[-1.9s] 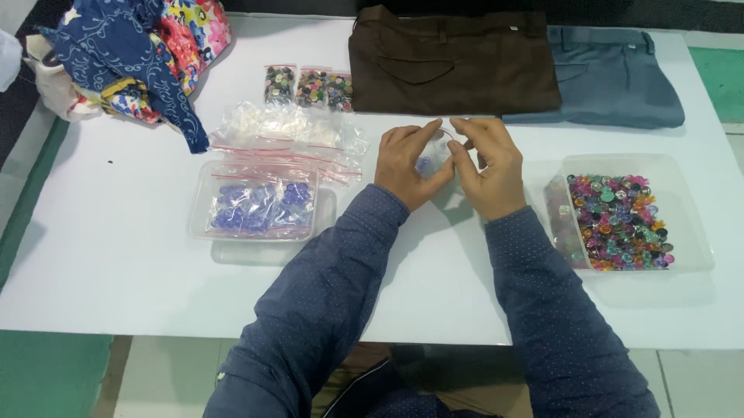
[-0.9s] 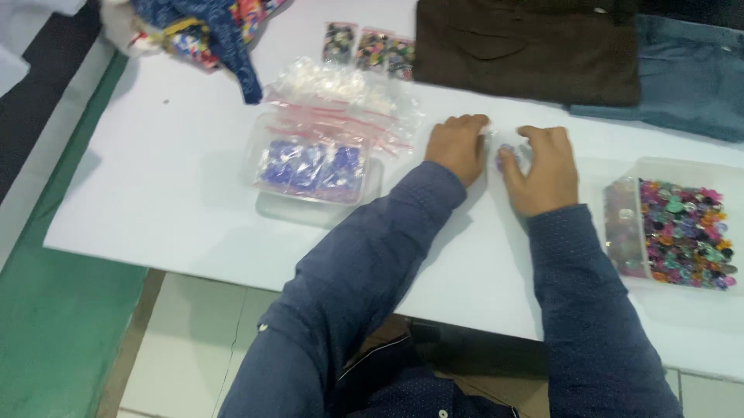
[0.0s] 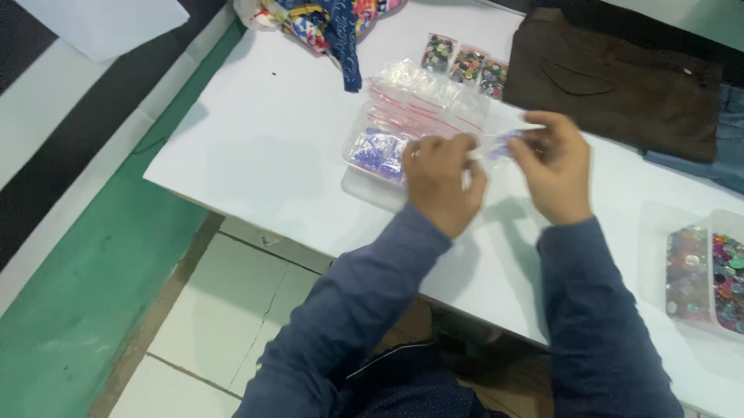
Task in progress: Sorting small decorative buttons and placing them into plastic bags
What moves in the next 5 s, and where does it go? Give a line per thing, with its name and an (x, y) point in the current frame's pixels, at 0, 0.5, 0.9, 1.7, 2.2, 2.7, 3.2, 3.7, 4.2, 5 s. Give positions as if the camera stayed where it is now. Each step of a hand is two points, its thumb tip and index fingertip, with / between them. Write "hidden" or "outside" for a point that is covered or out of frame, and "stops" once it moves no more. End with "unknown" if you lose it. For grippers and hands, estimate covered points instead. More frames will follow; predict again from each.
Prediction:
small zip bag of purple buttons: (502, 145) (406, 149) (407, 151) (425, 162) stops
left hand: (472, 166)/(476, 150) (409, 175)/(396, 168) (411, 178)/(394, 157) (486, 256)/(490, 246) (558, 289)/(552, 243) outside outside (739, 249)/outside (740, 250)/outside outside
right hand: (513, 143)/(526, 118) (405, 133)/(401, 114) (409, 141)/(404, 136) (538, 204)/(556, 179) (558, 281)/(568, 246) outside outside outside/(743, 276) outside outside

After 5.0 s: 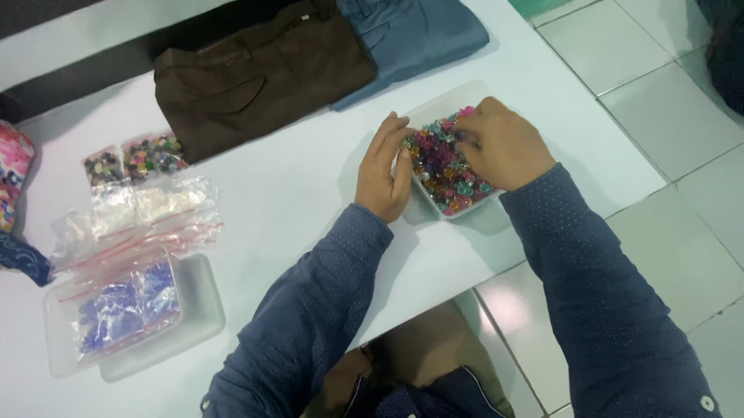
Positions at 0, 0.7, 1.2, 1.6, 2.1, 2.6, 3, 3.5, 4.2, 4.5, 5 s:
left hand: (404, 149)/(415, 130) (415, 151)/(424, 132) (439, 153)/(442, 138) (388, 149)/(414, 134) (390, 149)/(413, 141) (391, 147)/(413, 140) (406, 147)/(420, 132) (428, 148)/(433, 136) (418, 147)/(425, 131) stops
right hand: (465, 145)/(455, 128) (471, 141)/(455, 114) (447, 144)/(437, 112) (439, 159)/(443, 147) (457, 145)/(447, 138) (450, 154)/(450, 144) (455, 139)/(448, 127) (442, 143)/(435, 143) (461, 146)/(456, 131) (463, 139)/(456, 125) (457, 141)/(443, 131)

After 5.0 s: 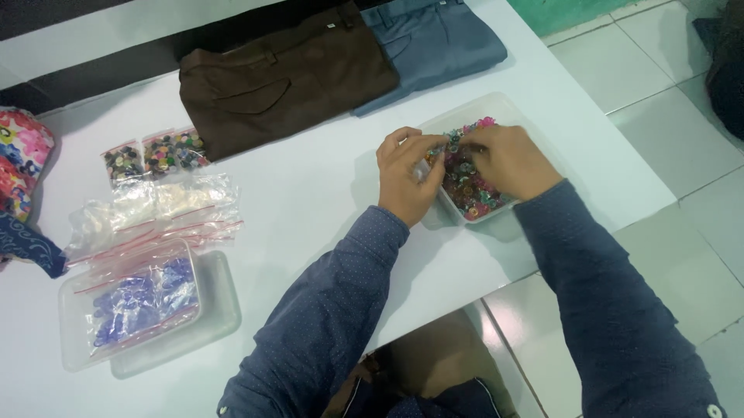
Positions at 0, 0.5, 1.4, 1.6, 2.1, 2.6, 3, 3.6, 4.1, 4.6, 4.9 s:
left hand: (440, 156)/(449, 141) (436, 158)/(442, 145) (301, 216)/(303, 204) (306, 214)/(310, 206) (312, 219)/(313, 205) (307, 224)/(305, 210) (315, 214)/(311, 206) (407, 185)/(414, 171) (438, 166)/(446, 157) (448, 166)/(456, 158) (475, 152)/(469, 147)
right hand: (476, 153)/(462, 143) (461, 161)/(457, 143) (322, 213)/(317, 207) (321, 216)/(315, 210) (322, 220)/(318, 212) (321, 223)/(318, 212) (331, 224)/(321, 204) (493, 159)/(493, 148) (499, 162)/(485, 159) (489, 145)/(481, 139) (483, 154)/(472, 124)

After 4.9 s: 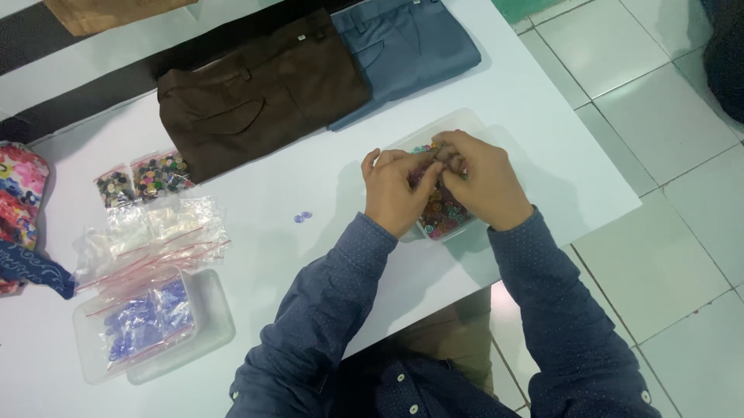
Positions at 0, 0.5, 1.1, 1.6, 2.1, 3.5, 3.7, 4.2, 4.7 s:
left hand: (437, 168)/(434, 160) (402, 164)/(408, 152) (405, 166)/(414, 155) stops
right hand: (445, 170)/(433, 141) (429, 178)/(426, 150) (469, 183)/(475, 189) (434, 194)/(434, 196) (470, 175)/(460, 156) (469, 181)/(470, 175) (451, 173)/(446, 163) (442, 185)/(417, 176) (421, 194)/(412, 178)

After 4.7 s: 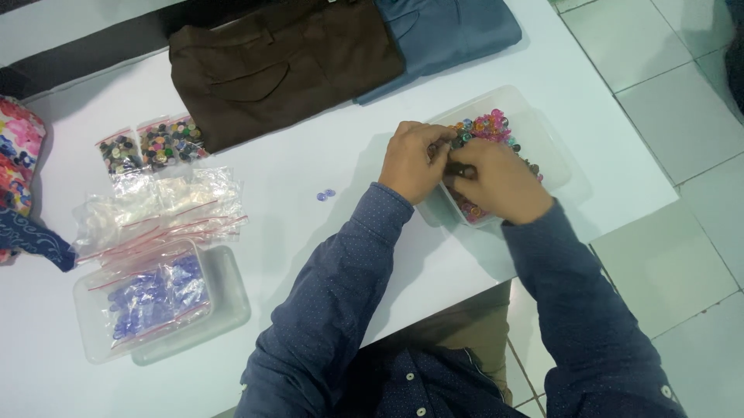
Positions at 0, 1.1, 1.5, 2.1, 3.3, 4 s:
translucent purple button: hidden hidden (360, 174) (325, 172) (322, 182) (320, 183)
left hand: (443, 147)/(453, 137) (429, 164)/(434, 157) (352, 188)/(352, 183) (303, 191)/(302, 182) (307, 195)/(310, 181) (303, 191)/(309, 177)
right hand: (455, 179)/(445, 162) (434, 162)/(428, 154) (354, 186)/(346, 177) (327, 179)/(323, 172) (326, 183)/(323, 180) (331, 178)/(326, 175)

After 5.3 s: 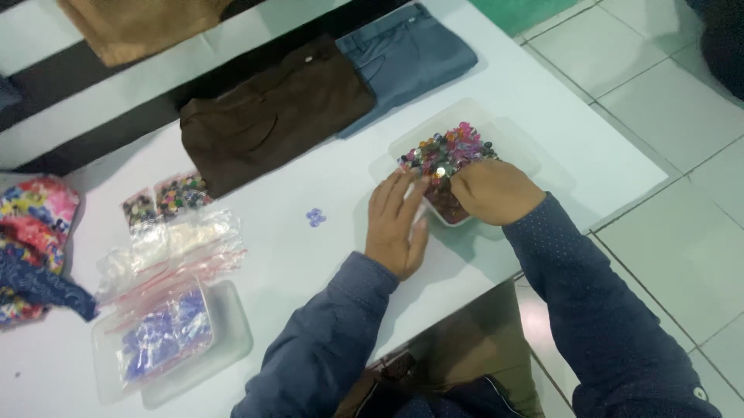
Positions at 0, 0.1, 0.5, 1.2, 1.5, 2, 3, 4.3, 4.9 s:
left hand: (420, 218)/(428, 178) (407, 215)/(411, 173) (403, 209)/(408, 173) (404, 210)/(411, 179) (406, 211)/(413, 181) (468, 186)/(463, 177) (458, 156)/(462, 145) (428, 163)/(448, 153) (420, 161)/(441, 135)
right hand: (450, 181)/(469, 202) (452, 178)/(460, 191) (440, 183)/(434, 179) (437, 197)/(440, 202) (482, 146)/(473, 145) (584, 157)/(523, 139) (568, 149)/(512, 140) (497, 143)/(485, 134) (478, 163)/(451, 158)

